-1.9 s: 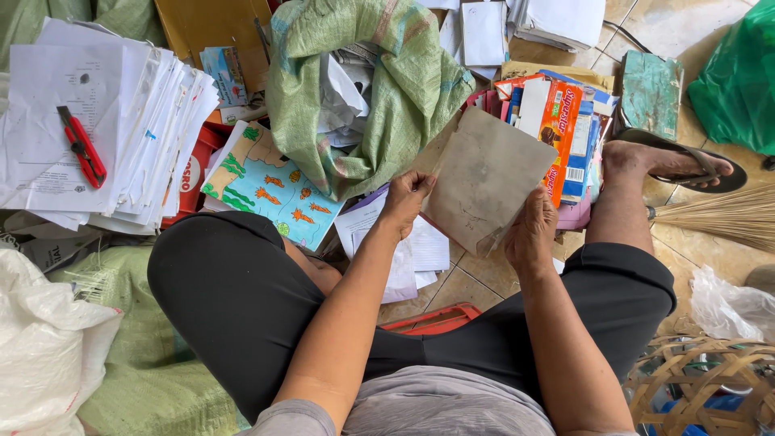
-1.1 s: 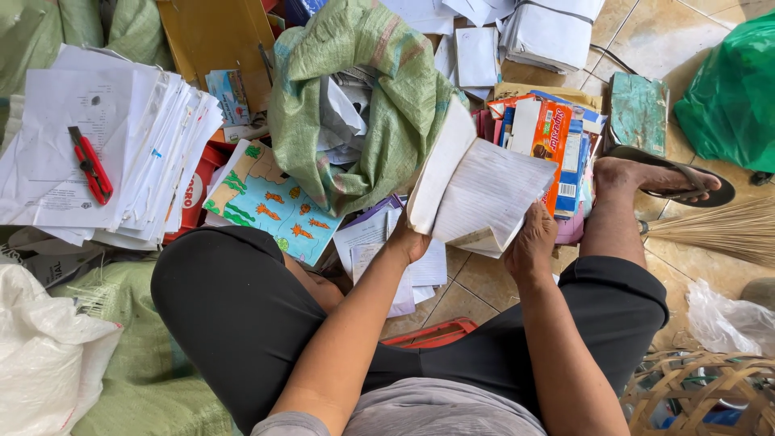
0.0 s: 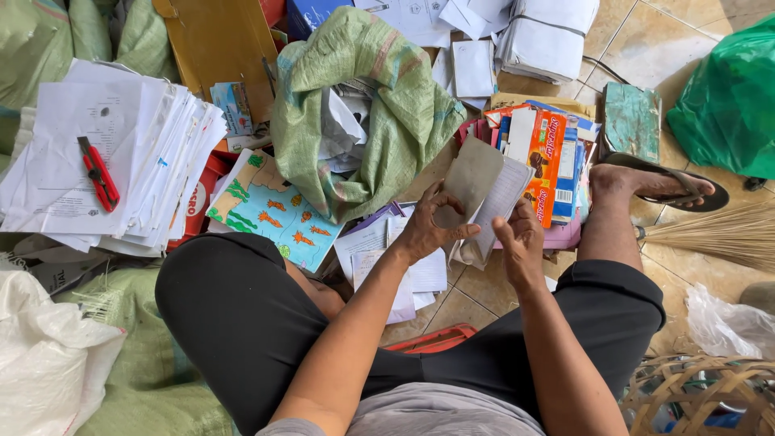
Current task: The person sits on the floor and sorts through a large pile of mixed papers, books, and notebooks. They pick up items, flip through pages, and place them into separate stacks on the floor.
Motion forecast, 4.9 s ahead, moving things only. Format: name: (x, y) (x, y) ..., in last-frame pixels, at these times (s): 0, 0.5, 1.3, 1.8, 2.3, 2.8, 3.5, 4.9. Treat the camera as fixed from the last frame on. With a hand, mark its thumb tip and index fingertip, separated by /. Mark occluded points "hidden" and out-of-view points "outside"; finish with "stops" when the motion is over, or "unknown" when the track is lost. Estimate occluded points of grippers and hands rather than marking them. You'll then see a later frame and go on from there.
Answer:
grey-brown notebook cover with cream inside: (470, 182) (441, 185) (474, 179) (428, 183) (324, 129) (453, 189) (441, 203) (446, 197)
block of white lined notebook pages: (500, 203) (502, 201) (494, 202) (484, 205) (522, 206) (438, 252) stops
left hand: (477, 231)/(461, 212) (432, 196)/(440, 172) (464, 222)/(462, 214) (414, 179)/(410, 189) (306, 144)/(314, 157) (461, 185)/(454, 200) (453, 191)/(460, 204) (453, 197)/(451, 220)
right hand: (503, 211)/(500, 192) (528, 202)/(535, 183) (457, 233)/(486, 192) (502, 211)/(506, 199) (540, 218)/(545, 209) (436, 242)/(465, 187) (474, 250)/(466, 191) (485, 222)/(481, 231)

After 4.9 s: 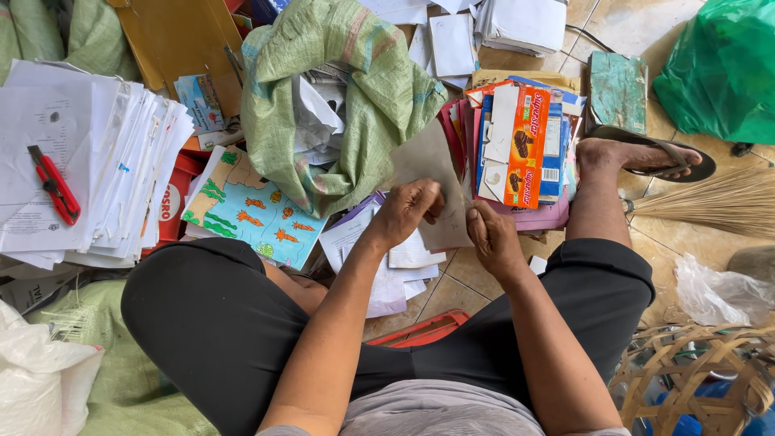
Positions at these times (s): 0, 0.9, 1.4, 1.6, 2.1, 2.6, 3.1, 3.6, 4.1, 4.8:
grey-brown notebook cover with cream inside: (432, 184) (435, 196) (529, 108) (514, 141) stops
block of white lined notebook pages: (414, 249) (414, 249) (414, 249) (414, 249) (384, 203) (356, 175) (385, 215) (392, 206) (369, 184) (168, 176)
stained pinkish-white loose sheets: (386, 288) (386, 288) (386, 288) (386, 288) (342, 244) (327, 215) (343, 224) (353, 187) hidden hidden
left hand: (436, 186)/(436, 209) (436, 196)/(442, 192) (345, 179)/(342, 188) (357, 247)/(337, 256) (361, 283)/(335, 275) (357, 236)/(356, 231) (379, 239)/(385, 243) (387, 226)/(371, 231) (388, 218)/(386, 218) (353, 167)/(387, 154)
right hand: (472, 209)/(469, 218) (430, 256)/(448, 196) (523, 167)/(524, 130) (443, 211)/(450, 193) (422, 242)/(437, 237) (426, 218)/(432, 193) (432, 258)/(430, 219) (425, 256)/(431, 239) (424, 224)/(439, 190) (407, 241)/(392, 216)

